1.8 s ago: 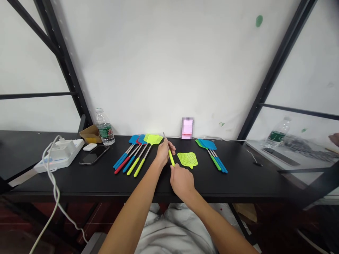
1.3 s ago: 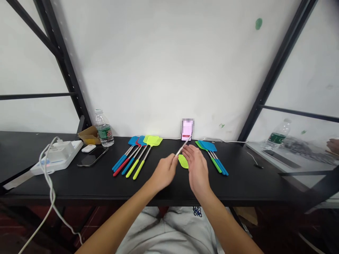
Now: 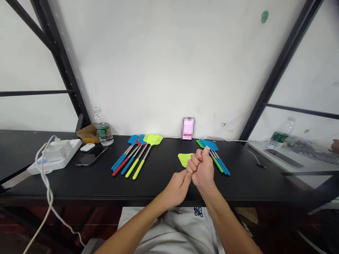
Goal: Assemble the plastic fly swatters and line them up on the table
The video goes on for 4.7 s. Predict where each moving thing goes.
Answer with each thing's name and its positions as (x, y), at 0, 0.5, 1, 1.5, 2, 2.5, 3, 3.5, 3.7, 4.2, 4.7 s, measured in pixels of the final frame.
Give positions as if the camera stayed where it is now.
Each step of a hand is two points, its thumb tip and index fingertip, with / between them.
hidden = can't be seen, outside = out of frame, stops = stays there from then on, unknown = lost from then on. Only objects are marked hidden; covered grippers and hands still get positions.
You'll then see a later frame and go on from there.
metal rod of yellow-green swatter: (197, 162) (203, 162) (209, 166) (193, 166) (179, 164) (178, 166) (188, 157) (190, 156) (191, 156) (188, 155) (179, 151)
left hand: (193, 173)/(191, 185) (196, 173)/(185, 190) (179, 163)/(170, 176) (183, 175)/(177, 178) (180, 172)/(176, 179) (182, 172)/(181, 180) (176, 170)/(177, 174) (178, 170)/(179, 175) (178, 171)/(179, 176) (180, 173)/(179, 180) (176, 167)/(176, 174)
right hand: (209, 146)/(201, 161) (220, 143)/(211, 161) (242, 137)/(232, 154) (213, 142)/(206, 155) (177, 160)/(178, 167) (176, 162)/(179, 169) (189, 150)/(188, 159) (191, 149)/(190, 156) (191, 150)/(190, 157) (186, 151)/(185, 160) (188, 155)/(195, 157)

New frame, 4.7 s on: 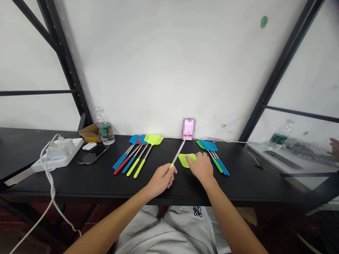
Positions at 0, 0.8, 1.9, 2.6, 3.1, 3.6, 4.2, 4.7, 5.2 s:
yellow-green swatter head: (186, 159) (192, 159) (216, 142) (216, 143) (216, 142) (216, 143) (216, 143) (215, 143) (213, 144)
yellow-green handle grip: (171, 167) (169, 169) (160, 195) (159, 196) (159, 197) (159, 197) (159, 197) (158, 198) hidden
metal rod of yellow-green swatter: (179, 151) (180, 150) (190, 162) (192, 164) stops
left hand: (176, 166)/(176, 173) (175, 166)/(176, 171) (179, 175)/(175, 183) (180, 178)/(176, 186) (180, 176)/(175, 185) (181, 177)/(176, 185) (180, 177)/(175, 185) (180, 177)/(173, 185) (179, 178)/(171, 184)
right hand: (188, 155)/(194, 157) (192, 158)/(194, 159) (216, 144)/(215, 150) (217, 144)/(215, 151) (214, 144)/(214, 152) (209, 145)/(208, 152) (207, 145)/(204, 150) (205, 146)/(204, 151) (203, 147)/(204, 153)

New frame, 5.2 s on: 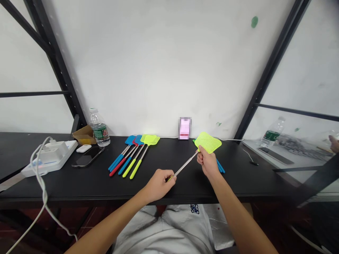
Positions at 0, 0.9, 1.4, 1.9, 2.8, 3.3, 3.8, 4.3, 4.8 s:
yellow-green swatter head: (208, 143) (177, 125) (159, 138) (156, 139) stops
yellow-green handle grip: hidden hidden (145, 162) (143, 162) (136, 174) stops
metal rod of yellow-green swatter: (186, 164) (164, 146) (150, 152) (147, 153) stops
blue swatter head: hidden (206, 143) (206, 143) (205, 144) (197, 126) (193, 123) (203, 127) (195, 139) (210, 150)
metal rod of blue swatter: hidden hidden hidden (211, 153) (202, 144) (198, 141) (195, 145) (179, 159) (187, 165)
blue handle grip: (221, 167) hidden hidden hidden (207, 165) (202, 166) (185, 162) (171, 167) (177, 172)
left hand: (176, 177)/(167, 184) (159, 160)/(157, 167) (146, 161)/(143, 167) (143, 161)/(141, 166) (194, 250)/(195, 246) unknown
right hand: (199, 146)/(200, 152) (199, 147)/(200, 153) (208, 151)/(209, 154) (211, 157)/(215, 159) (203, 146)/(203, 149) (198, 145)/(199, 148) (190, 145)/(192, 151) (177, 154)/(174, 164) (191, 148)/(193, 162)

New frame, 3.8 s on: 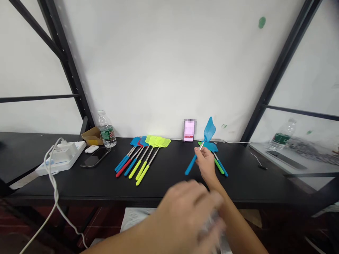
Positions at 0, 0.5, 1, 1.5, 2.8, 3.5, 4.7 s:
blue swatter head: (210, 130) (201, 142) (217, 153) (216, 151) (223, 149) (217, 141) (224, 138)
metal rod of blue swatter: (201, 148) (184, 162) (193, 168) (191, 173) (195, 174) (194, 171) (199, 173)
blue handle grip: (191, 165) (177, 169) (183, 175) (183, 180) (183, 184) hidden hidden
left hand: (208, 225)/(211, 206) (178, 171)/(179, 176) (184, 178)/(184, 181) (188, 178)/(189, 186) (195, 181)/(179, 194) (190, 178)/(186, 190) (192, 181)/(179, 197)
right hand: (196, 148)/(197, 153) (183, 156)/(180, 167) (197, 151)/(199, 165) (197, 151)/(198, 166) (201, 150)/(204, 168) (209, 150)/(201, 167) (215, 147)/(207, 168)

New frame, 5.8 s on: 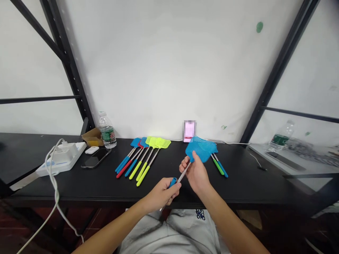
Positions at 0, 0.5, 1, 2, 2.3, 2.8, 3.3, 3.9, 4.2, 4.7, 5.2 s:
blue swatter head: (199, 150) (195, 154) (181, 160) (186, 156) (184, 159) (182, 161) (181, 161) (182, 158) (184, 155) (177, 157) (182, 156)
metal rod of blue swatter: (181, 177) (178, 176) (161, 205) stops
blue handle grip: (173, 182) (171, 180) (166, 176) stops
left hand: (183, 184)/(176, 195) (181, 180)/(173, 191) (176, 174)/(174, 184) (175, 175)/(173, 185) (175, 175)/(173, 185) (176, 175)/(173, 186) (176, 176)/(173, 186) (175, 175)/(173, 186) (174, 174)/(172, 184) (175, 175)/(174, 183) (176, 176)/(175, 184)
right hand: (193, 151)/(188, 161) (192, 154)/(186, 167) (174, 164)/(177, 172) (183, 159)/(187, 165) (187, 162)/(191, 161) (185, 167)/(191, 163) (185, 165)/(192, 166) (186, 163)/(192, 170) (188, 156)/(190, 165) (181, 166)/(181, 167) (181, 168)/(180, 170)

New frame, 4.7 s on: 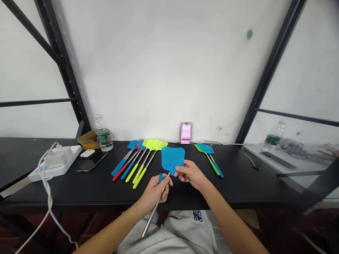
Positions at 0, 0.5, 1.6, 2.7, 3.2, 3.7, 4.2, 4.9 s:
blue swatter head: (173, 159) (178, 158) (176, 160) (201, 150) (212, 151) (211, 150) (207, 147) (195, 149)
metal rod of blue swatter: (156, 205) (156, 206) (155, 207) (178, 170) (181, 165) (182, 166) (182, 169) (177, 171)
blue handle grip: (160, 179) (161, 179) (160, 179) (162, 188) (166, 183) (165, 184) (166, 188) (171, 180)
left hand: (171, 177)/(171, 185) (172, 177)/(171, 186) (171, 177)/(169, 187) (166, 174)/(172, 183) (170, 176)/(172, 182) (170, 175)/(172, 178) (173, 179)/(173, 187) (173, 179)/(172, 188)
right hand: (176, 168)/(177, 169) (177, 169)/(176, 171) (172, 172)/(173, 183) (190, 153)/(188, 163) (196, 152)/(194, 162) (193, 153)/(195, 162) (191, 153)/(194, 163) (180, 157)/(183, 170)

